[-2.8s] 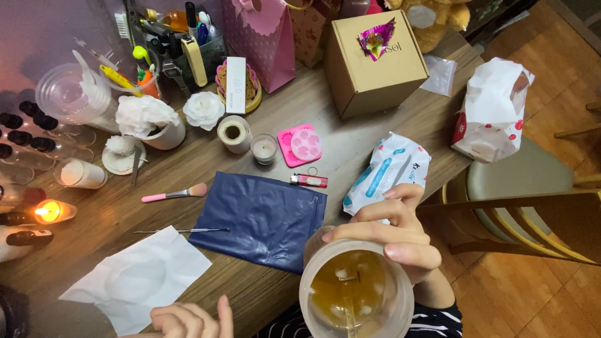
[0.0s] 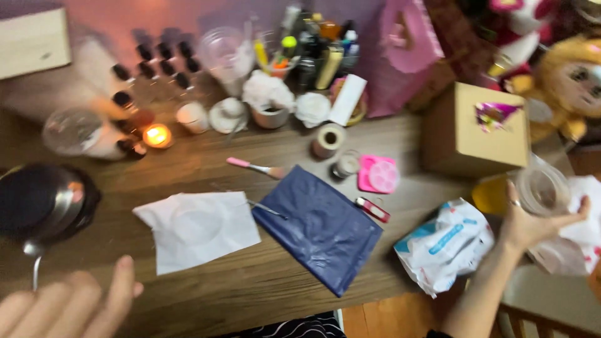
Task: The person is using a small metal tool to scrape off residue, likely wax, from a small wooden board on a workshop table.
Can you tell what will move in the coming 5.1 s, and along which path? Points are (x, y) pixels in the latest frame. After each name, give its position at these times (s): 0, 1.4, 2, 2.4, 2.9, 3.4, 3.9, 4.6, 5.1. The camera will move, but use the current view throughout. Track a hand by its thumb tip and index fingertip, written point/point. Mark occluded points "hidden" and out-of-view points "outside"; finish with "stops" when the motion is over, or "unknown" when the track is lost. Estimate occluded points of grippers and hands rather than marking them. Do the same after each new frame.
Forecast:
clear plastic jar of yellow liquid: (526, 192) hidden (508, 189) stops
white paper tissue: (199, 228) (179, 267) (43, 284) outside stops
small wooden board with two holes: (31, 43) (31, 43) (31, 43) (31, 43) (31, 43) (31, 43) (54, 46) outside (192, 196)
pink-handled makeup brush: (256, 168) (256, 168) (229, 162) (250, 167) (264, 169) stops
left hand: (140, 288)/(128, 262) (115, 288)/(93, 258) unknown
right hand: (511, 182)/(586, 198) (155, 259)/(158, 250) (189, 186)/(196, 184) (204, 174)/(210, 173) (249, 185)/(255, 185) (274, 195)/(276, 195) (275, 202)/(278, 201) (266, 208)/(267, 207) (198, 187)/(197, 171)

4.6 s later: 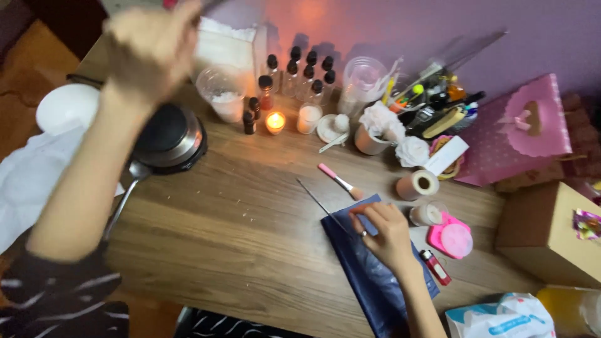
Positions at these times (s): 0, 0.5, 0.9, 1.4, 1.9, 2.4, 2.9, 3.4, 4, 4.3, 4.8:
small wooden board with two holes: (202, 8) (285, 178) (286, 189) (271, 179) (250, 174) (253, 183) (262, 194) (259, 196) (259, 197) (258, 193) (261, 198)
thin metal scraping tool: (322, 207) (322, 207) (322, 207) (323, 200) (318, 192) (317, 186) (319, 192) (317, 192) (316, 192) (311, 193) (320, 190)
left hand: (186, 22)/outside (257, 172)/(257, 183) (278, 198)/(270, 207) (257, 179)/(254, 192) (255, 165)/(241, 169) (255, 170)/(244, 187) (273, 192)/(251, 191) (268, 192)/(250, 196) (270, 191)/(254, 196) (269, 186)/(254, 195) (273, 192)/(256, 198)
right hand: (352, 217)/(354, 216) (307, 172)/(310, 159) (304, 175)/(304, 170) (302, 164)/(297, 177) (312, 190)/(309, 180) (285, 188)/(289, 186) (289, 189)/(290, 179) (286, 185)/(286, 182) (285, 185)/(284, 183) (286, 181)/(283, 182) (289, 184)/(286, 184)

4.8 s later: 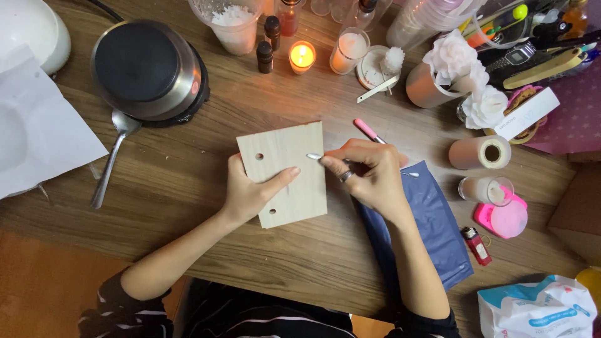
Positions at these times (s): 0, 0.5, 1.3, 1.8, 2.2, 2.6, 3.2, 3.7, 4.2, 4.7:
thin metal scraping tool: (362, 165) (358, 170) (359, 172) (361, 172) (357, 176) (361, 178) (359, 178) (358, 179) (373, 179) (361, 179)
left hand: (301, 168)/(279, 176) (294, 163)/(273, 175) (299, 166)/(282, 179) (306, 174)/(286, 182) (293, 157)/(274, 179) (293, 165)/(274, 188) (288, 164)/(274, 188) (287, 165)/(271, 187) (267, 106)/(275, 113) (225, 131)/(278, 106)
right hand: (323, 158)/(319, 159) (316, 168)/(315, 157) (317, 168)/(318, 169) (320, 168)/(322, 177) (314, 173)/(319, 180) (316, 171)/(325, 183) (312, 178)/(332, 191) (309, 178)/(326, 191) (340, 178)/(336, 175) (335, 175)/(316, 158)

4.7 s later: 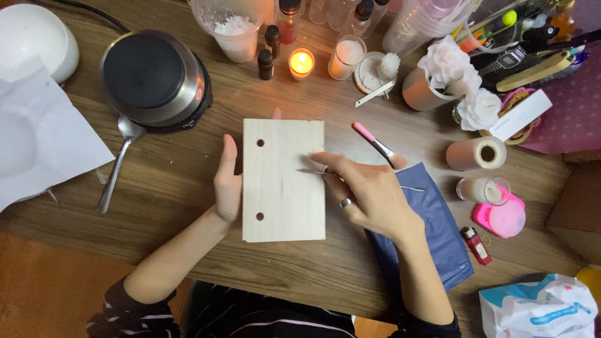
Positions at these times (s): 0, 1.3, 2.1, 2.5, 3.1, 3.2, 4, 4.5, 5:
small wooden board with two holes: (284, 179) (268, 198) (269, 206) (265, 192) (267, 193) (266, 192) (274, 183) (278, 190) (282, 192)
thin metal scraping tool: (360, 179) (361, 175) (355, 172) (351, 162) (348, 187) (345, 185) (339, 171) (340, 167) (337, 176)
left hand: (228, 135)/(278, 111) (218, 142)/(298, 130) (225, 141)/(307, 133) (217, 131)/(301, 126) (218, 137)/(298, 124) (216, 143)/(299, 125) (218, 141)/(288, 121) (228, 143)/(301, 128) (236, 143)/(305, 130)
right hand: (334, 176)/(315, 160) (317, 168)/(314, 175) (337, 162)/(341, 158) (342, 162)/(337, 156) (328, 189)/(331, 181) (325, 193)/(327, 175) (330, 167)/(318, 156) (335, 160)/(322, 157) (332, 177)/(310, 171)

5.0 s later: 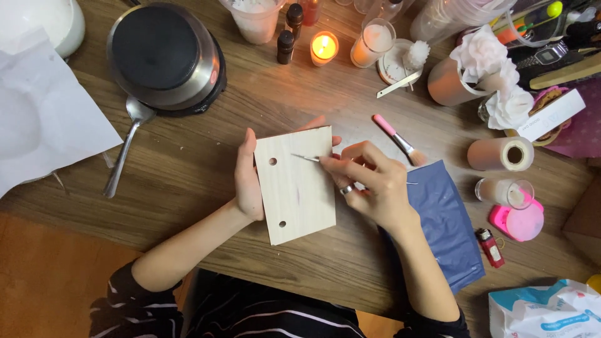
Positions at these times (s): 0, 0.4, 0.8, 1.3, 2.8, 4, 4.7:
left hand: (249, 128)/(323, 118) (248, 129)/(323, 119) (244, 128)/(319, 117) (243, 128)/(319, 117) (244, 127)/(317, 114) (317, 169)/(312, 122) (319, 164)/(322, 152)
right hand: (347, 169)/(325, 162) (343, 157)/(332, 156) (349, 182)/(331, 172) (343, 165)/(333, 164) (342, 172)/(324, 170) (325, 170)/(319, 171) (323, 168)/(319, 169)

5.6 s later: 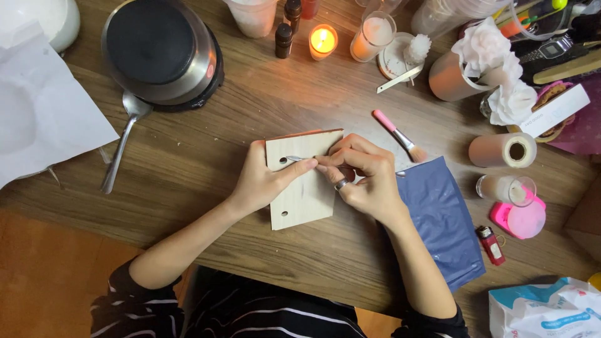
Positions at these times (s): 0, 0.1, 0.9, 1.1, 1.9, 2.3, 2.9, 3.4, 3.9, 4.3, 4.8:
small wooden board with two holes: (302, 179) (302, 178) (302, 178) (304, 182) (304, 179) (302, 176) (314, 147) (312, 156) (319, 153) stops
thin metal scraping tool: (344, 166) (342, 165) (338, 165) (344, 167) (344, 165) (337, 166) (334, 169) (335, 172) (336, 179) (336, 180) (330, 188)
left hand: (318, 157)/(310, 164) (315, 157)/(308, 164) (315, 152)/(299, 169) (322, 155)/(305, 174) (319, 157)/(307, 167) (314, 153)/(301, 161) (314, 171)/(318, 144) (311, 160)/(318, 164) (312, 172)/(317, 180) (313, 167)/(315, 178) (322, 171)/(323, 178)
right hand: (321, 164)/(317, 163) (320, 162)/(317, 161) (316, 160)/(315, 159) (318, 165)/(317, 163) (318, 163)/(320, 165) (317, 155)/(316, 154) (312, 163)/(312, 160) (313, 165)/(312, 164) (312, 176)/(314, 177) (306, 173)/(308, 170) (302, 183)/(308, 191)

